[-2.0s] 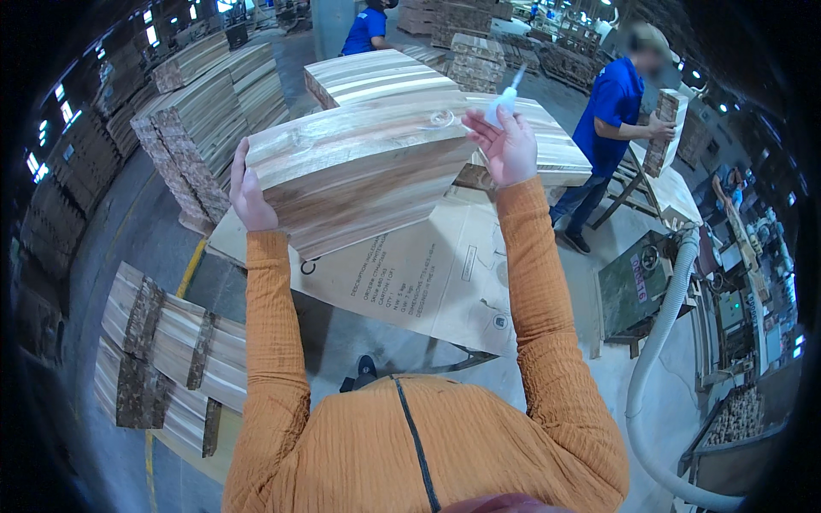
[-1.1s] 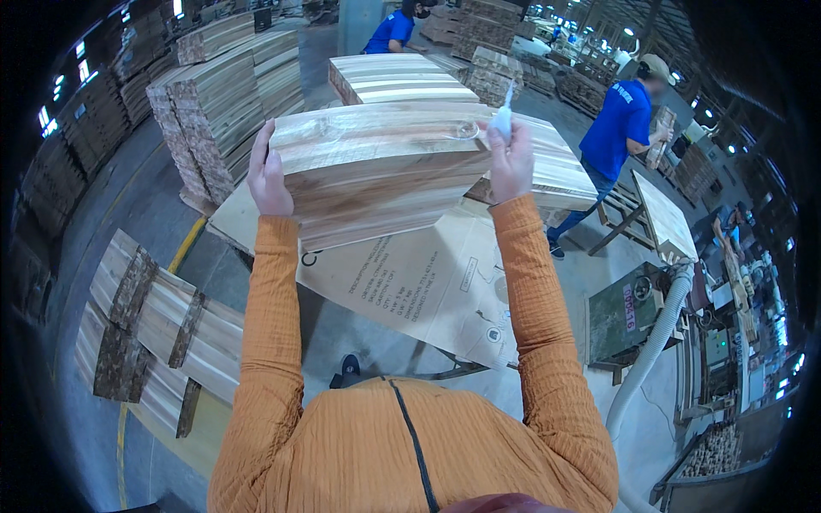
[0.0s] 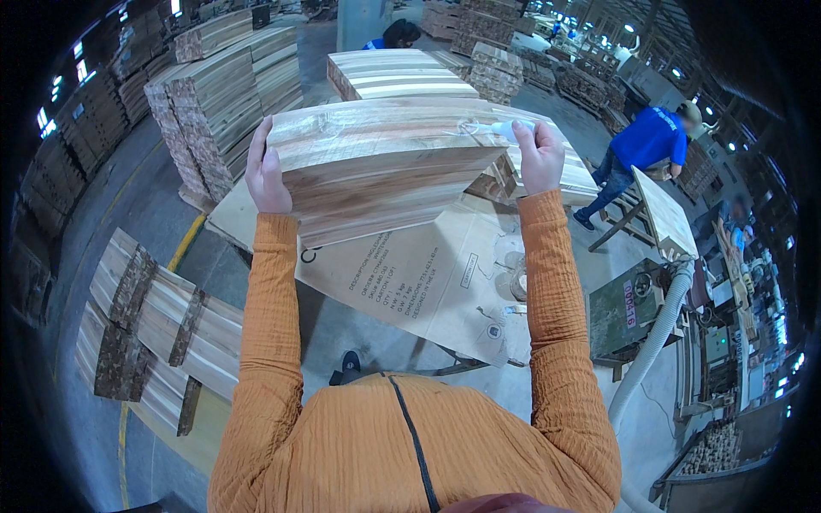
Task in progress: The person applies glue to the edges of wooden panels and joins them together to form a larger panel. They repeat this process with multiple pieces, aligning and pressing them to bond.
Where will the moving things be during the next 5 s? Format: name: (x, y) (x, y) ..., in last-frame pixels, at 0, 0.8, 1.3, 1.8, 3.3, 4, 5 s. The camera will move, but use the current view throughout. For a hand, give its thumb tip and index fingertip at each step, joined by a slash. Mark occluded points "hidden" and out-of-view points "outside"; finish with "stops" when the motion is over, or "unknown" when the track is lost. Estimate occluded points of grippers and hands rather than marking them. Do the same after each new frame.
stack of striped wooden panels: hidden (383, 167) (385, 167) (375, 166) (359, 169) (360, 168) hidden
small white glue bottle with nozzle: (512, 131) (511, 131) (512, 132) (475, 108) (393, 116) stops
right hand: (516, 123)/(516, 134) (514, 122)/(517, 133) (516, 124)/(517, 135) (485, 98)/(478, 107) (389, 103)/(394, 116) stops

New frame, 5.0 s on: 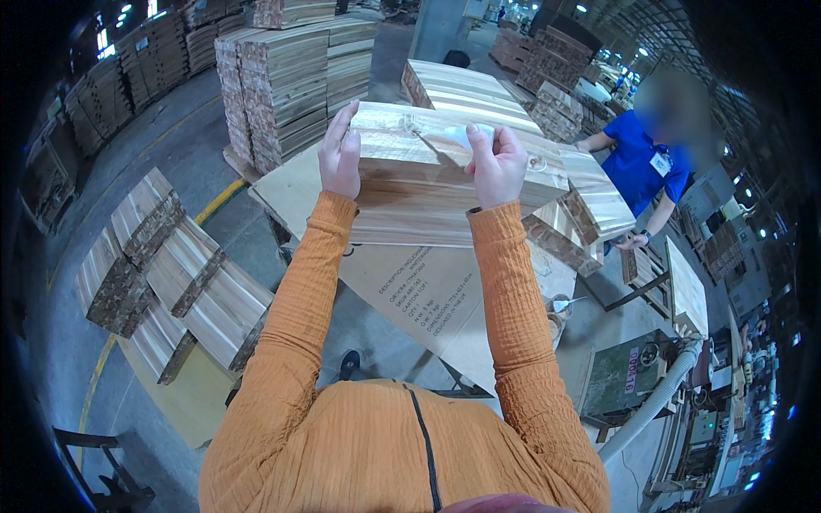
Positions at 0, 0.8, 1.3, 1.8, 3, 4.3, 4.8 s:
stack of striped wooden panels: hidden hidden (432, 175) (433, 166) (446, 164) (454, 241) (475, 286)
small white glue bottle with nozzle: (472, 136) (474, 135) (505, 137) (561, 318) (532, 368) stops
right hand: (473, 126)/(473, 134) (474, 124)/(475, 135) (513, 129)/(503, 134) (562, 322)/(563, 319) (519, 388)/(536, 386) (536, 273)/(540, 257) (557, 317)/(548, 298)

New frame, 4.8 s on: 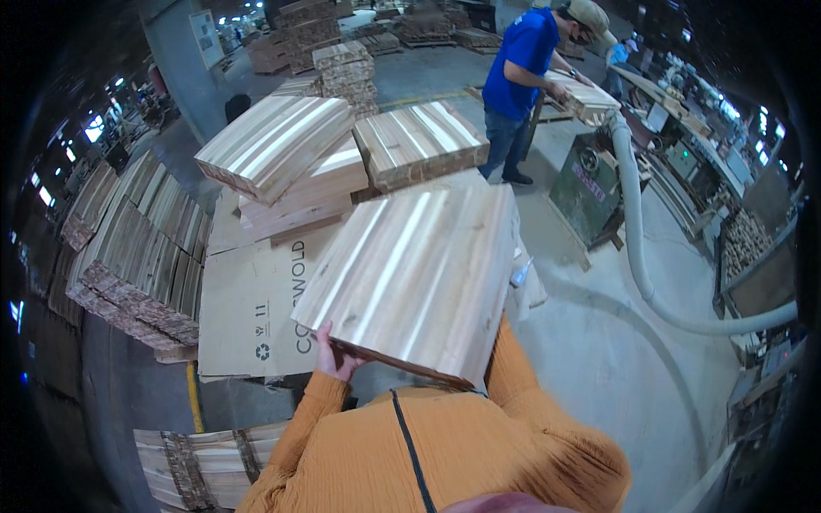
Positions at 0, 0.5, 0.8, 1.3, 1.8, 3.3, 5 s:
stack of striped wooden panels: (417, 280) (481, 218) (476, 180) (443, 161) (458, 139) (423, 123) (423, 123)
left hand: (327, 321)/(354, 319) (412, 258)/(414, 260) (424, 196)/(426, 204) (407, 174)/(400, 187) (403, 168)/(397, 174) (421, 175)/(417, 168) (309, 247)/(311, 241)
right hand: (499, 232)/(477, 222) (557, 208)/(544, 206) (548, 189)/(541, 192) (496, 154)/(500, 156) (523, 163)/(533, 148) (461, 170)/(425, 170) (354, 225)/(317, 238)

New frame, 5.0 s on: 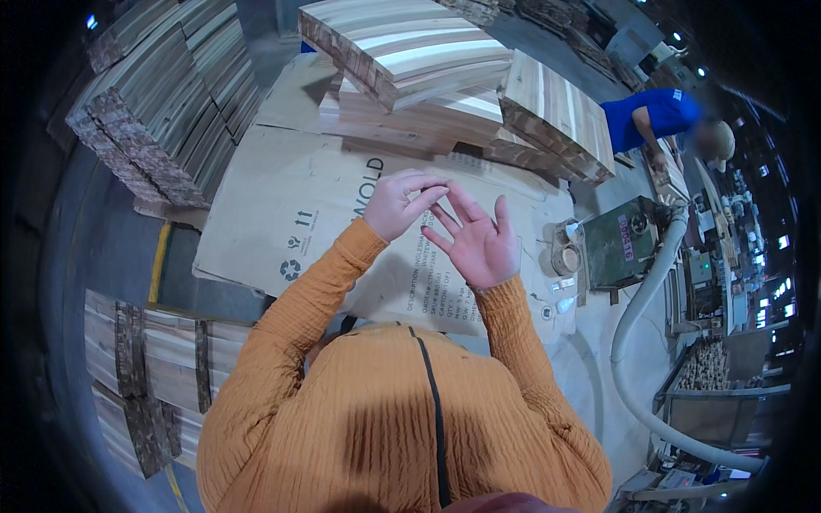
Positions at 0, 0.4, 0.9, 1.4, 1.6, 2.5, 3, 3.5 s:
left hand: (439, 190)/(441, 182) (439, 183)/(442, 177) (444, 180)/(448, 174) (447, 182)/(451, 176) (446, 183)/(450, 179) (447, 196)/(455, 191) (438, 205)/(442, 198) (434, 210)/(433, 204)
right hand: (504, 197)/(450, 184) (496, 196)/(450, 182) (501, 192)/(455, 177) (500, 197)/(455, 181) (497, 198)/(454, 180) (498, 213)/(454, 189) (492, 220)/(449, 198) (468, 226)/(441, 202)

